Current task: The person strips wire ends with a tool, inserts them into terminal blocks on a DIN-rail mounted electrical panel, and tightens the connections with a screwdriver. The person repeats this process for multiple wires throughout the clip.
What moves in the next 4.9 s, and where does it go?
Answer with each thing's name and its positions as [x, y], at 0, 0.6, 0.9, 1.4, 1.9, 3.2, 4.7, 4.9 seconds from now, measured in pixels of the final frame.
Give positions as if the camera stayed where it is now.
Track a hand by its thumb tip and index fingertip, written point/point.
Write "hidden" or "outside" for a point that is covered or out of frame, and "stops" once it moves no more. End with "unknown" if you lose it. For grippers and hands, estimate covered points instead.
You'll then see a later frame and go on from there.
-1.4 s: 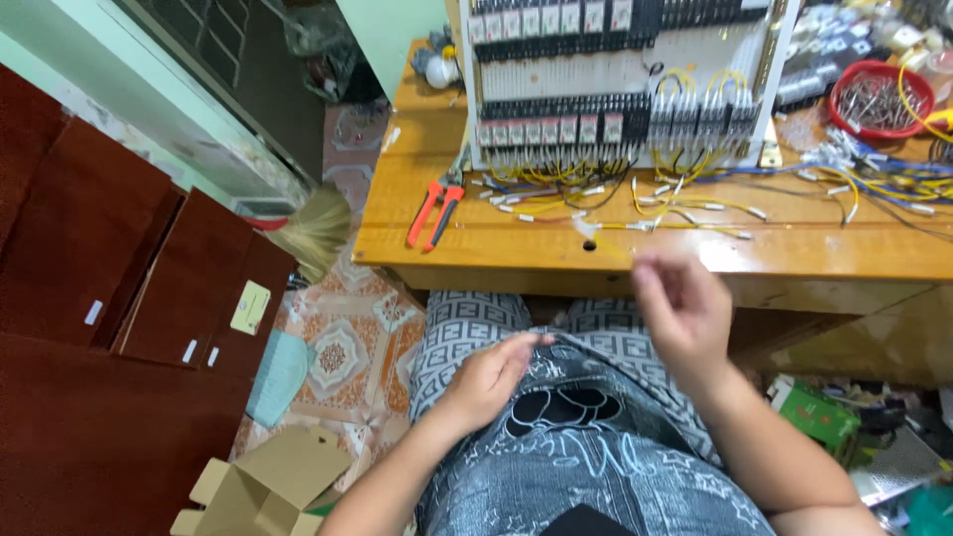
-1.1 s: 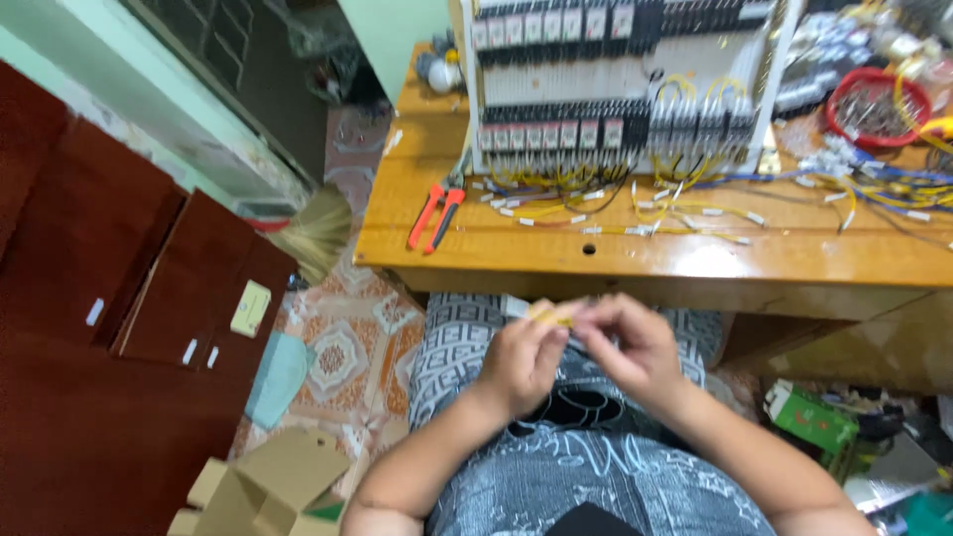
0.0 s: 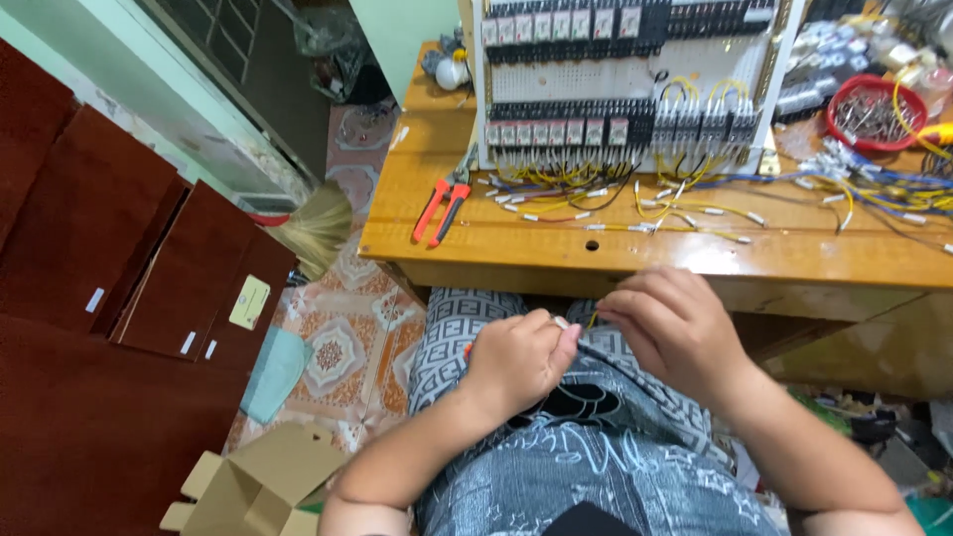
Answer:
short yellow wire with white sleeves: [588, 322] [599, 324] [580, 314] [584, 332] [592, 354] [593, 340] [594, 328] [594, 323]
orange and blue screwdriver: [469, 351] [491, 349] [486, 351] [477, 354] [467, 357] [475, 365] hidden [465, 328]
left hand: [581, 338]/[559, 347] [605, 350]/[577, 342] [584, 325]/[566, 345] [574, 316]/[575, 370] [591, 363]/[571, 358] [596, 349]/[575, 358] [582, 337]/[567, 327] [578, 329]/[581, 317]
right hand: [605, 313]/[600, 303] [604, 306]/[603, 307] [608, 309]/[605, 303] [599, 341]/[596, 338] [610, 356]/[596, 355] [613, 357]/[608, 343] [605, 337]/[609, 316] [604, 334]/[609, 313]

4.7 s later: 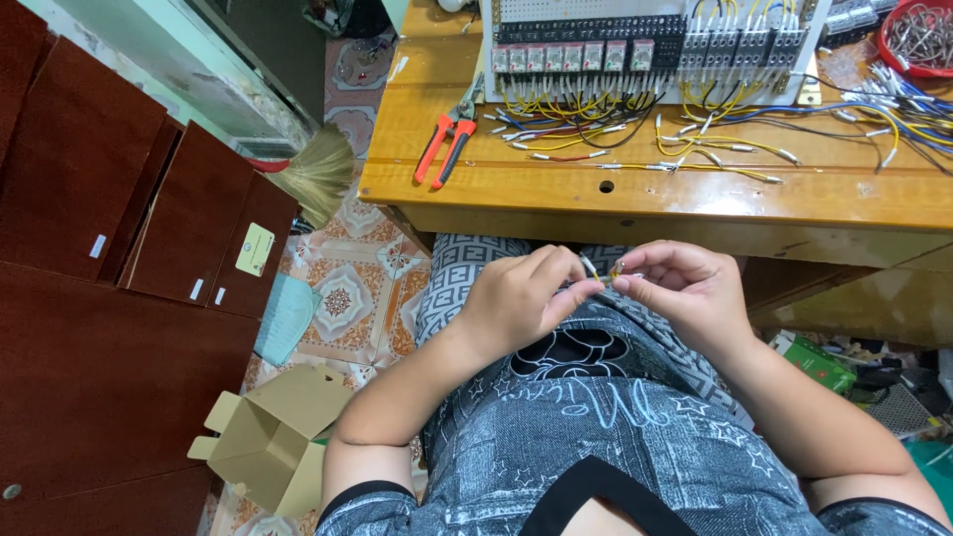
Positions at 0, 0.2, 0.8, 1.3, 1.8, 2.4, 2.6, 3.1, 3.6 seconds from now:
short yellow wire with white sleeves: [608, 277] [608, 271] [594, 283] [592, 284] [606, 304] [603, 300] [611, 270] [633, 253] [658, 228]
orange and blue screwdriver: hidden [471, 276] [480, 277] [487, 277] [553, 321] [542, 300] [539, 293] [572, 285] [563, 252]
left hand: [595, 286]/[579, 275] [590, 278]/[595, 265] [583, 289]/[591, 280] [588, 288]/[594, 268] [600, 296]/[603, 307] [595, 308]/[602, 289] [584, 292]/[589, 265] [600, 279]/[600, 263] [619, 249]/[610, 217]
right hand: [618, 287]/[624, 264] [616, 284]/[623, 261] [602, 289]/[604, 271] [597, 289]/[601, 273] [616, 303]/[612, 299] [617, 303]/[612, 299] [620, 284]/[620, 249] [612, 267]/[620, 243] [649, 244]/[655, 211]

